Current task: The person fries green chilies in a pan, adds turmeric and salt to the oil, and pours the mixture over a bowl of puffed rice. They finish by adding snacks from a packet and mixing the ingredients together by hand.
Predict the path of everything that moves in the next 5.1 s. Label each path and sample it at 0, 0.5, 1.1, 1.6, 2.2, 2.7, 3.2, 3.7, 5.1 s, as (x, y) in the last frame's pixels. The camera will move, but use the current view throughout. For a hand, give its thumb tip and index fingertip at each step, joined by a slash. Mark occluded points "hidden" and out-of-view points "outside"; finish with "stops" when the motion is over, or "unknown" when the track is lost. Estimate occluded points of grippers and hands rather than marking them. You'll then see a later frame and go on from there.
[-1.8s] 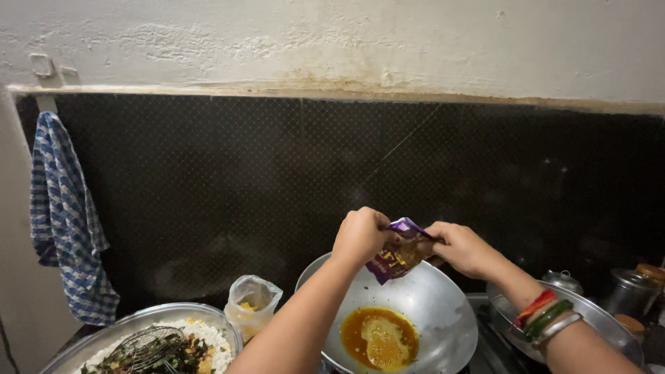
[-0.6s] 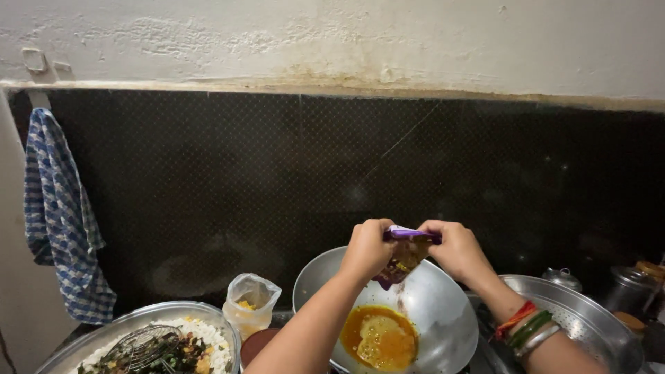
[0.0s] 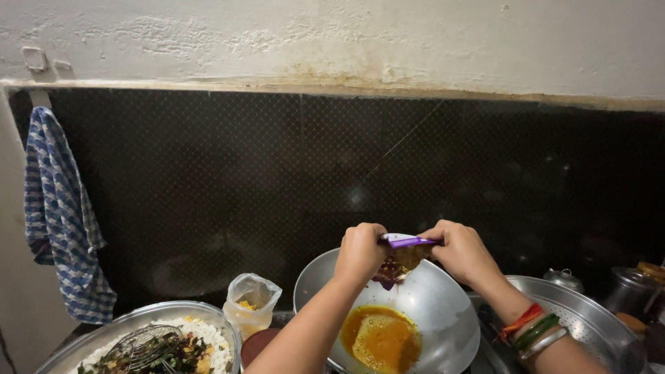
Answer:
left hand: (380, 246)/(385, 235) (389, 265)/(381, 250) (373, 260)/(382, 247) (372, 257)/(380, 247) (394, 256)/(388, 240) (378, 263)/(378, 249) (387, 259)/(383, 248) (383, 267)/(376, 252) (377, 265)/(377, 260)
right hand: (435, 249)/(421, 239) (438, 246)/(425, 231) (432, 256)/(425, 242) (435, 252)/(420, 238) (430, 249)/(420, 236) (422, 245)/(410, 240) (421, 255)/(414, 241) (428, 258)/(419, 244) (400, 266)/(402, 248)

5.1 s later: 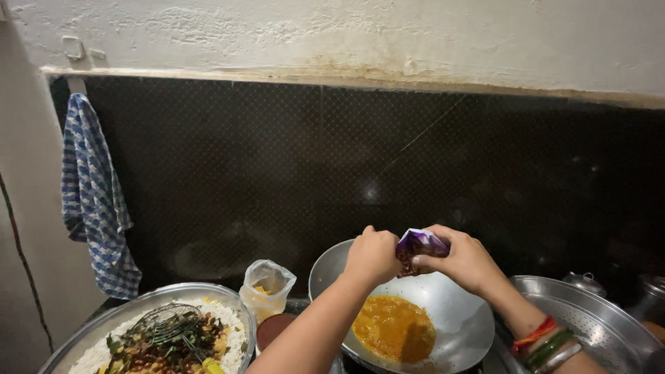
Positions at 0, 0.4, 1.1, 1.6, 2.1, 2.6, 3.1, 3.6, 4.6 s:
purple spice packet: (419, 248) (410, 246) (303, 242) (286, 265) (292, 290) (295, 301) (289, 308) (283, 310) (271, 309)
left hand: (393, 260)/(393, 255) (377, 222)/(385, 212) (286, 210)/(297, 195) (178, 282)/(169, 263) (173, 313)/(168, 298) (170, 309)/(166, 296) (167, 307)/(163, 299) (162, 306)/(160, 298) (129, 291)/(128, 286)
right hand: (416, 261)/(419, 244) (417, 256)/(417, 241) (312, 239)/(326, 232) (287, 271)/(296, 269) (305, 283)/(306, 278) (308, 290)/(308, 289) (301, 287)/(308, 282) (292, 289)/(302, 288) (211, 358)/(219, 338)

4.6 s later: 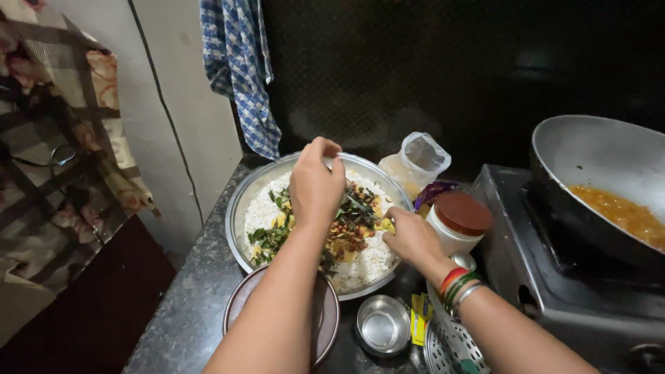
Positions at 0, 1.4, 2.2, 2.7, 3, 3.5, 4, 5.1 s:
wire skimmer with yellow handle: (369, 213) outside outside outside outside outside outside outside
left hand: (337, 159)/(333, 153) outside outside outside outside outside outside outside
right hand: (389, 236)/(389, 219) outside outside outside outside outside outside outside

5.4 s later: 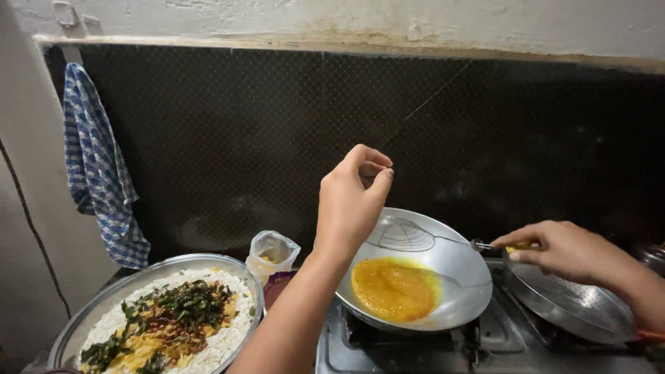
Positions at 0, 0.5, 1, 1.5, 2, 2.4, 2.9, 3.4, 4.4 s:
wire skimmer with yellow handle: (445, 239) (443, 231) (469, 227) (485, 229) (493, 251) (492, 256) (503, 263) (514, 264) (295, 249)
left hand: (387, 170)/(384, 164) (402, 180)/(401, 175) (432, 193)/(431, 191) (445, 195)/(442, 195) (448, 209)/(445, 205) (447, 227)/(444, 217) (450, 236)/(454, 229) (453, 242)/(455, 235) (281, 239)/(284, 233)
right hand: (507, 259)/(498, 248) (496, 263)/(488, 251) (501, 282)/(494, 274) (505, 291)/(496, 280) (512, 303)/(503, 288) (516, 310)/(508, 293) (523, 306)/(520, 288) (523, 301)/(518, 288) (427, 292)/(420, 278)

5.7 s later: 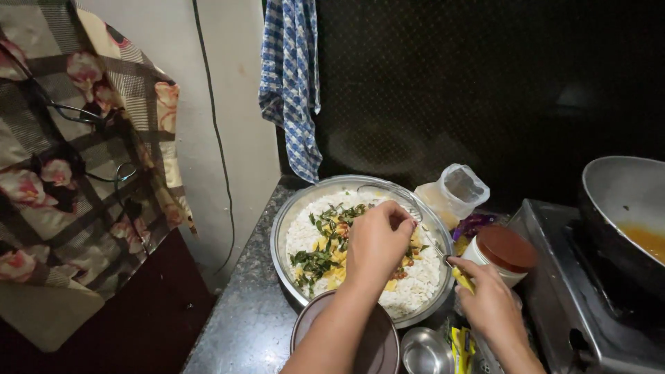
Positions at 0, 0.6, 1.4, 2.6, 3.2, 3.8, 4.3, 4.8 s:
wire skimmer with yellow handle: (428, 237) (389, 220) (373, 230) stops
large round container with mauve-brown lid: (346, 341) (346, 341) (346, 341) (346, 341) (346, 341) (346, 341) (346, 341) (372, 353)
left hand: (412, 222)/(406, 221) (425, 247)/(419, 244) (426, 240)/(422, 235) (386, 196)/(391, 192) (393, 199)/(393, 194) (399, 204)/(398, 198) (391, 206)/(390, 198) (388, 222)/(389, 220)
right hand: (459, 288)/(453, 257) (443, 289)/(443, 263) (438, 267)/(435, 243) (388, 301)/(402, 257) (406, 267)/(402, 258) (406, 268)/(398, 253) (390, 278)/(394, 248) (362, 311)/(364, 295)

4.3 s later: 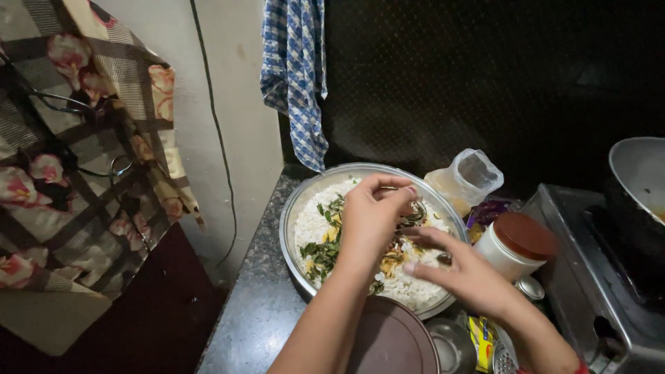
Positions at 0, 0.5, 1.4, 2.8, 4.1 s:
large round container with mauve-brown lid: (387, 341) (396, 352) outside (451, 365) outside
left hand: (411, 192)/(408, 183) (408, 209)/(408, 207) (432, 252)/(430, 251) (452, 260)/(446, 259) (459, 267)/(453, 268)
right hand: (410, 268)/(410, 235) (382, 304)/(380, 285) (395, 370)/(373, 330) (447, 300)/(440, 309) (458, 284)/(458, 288)

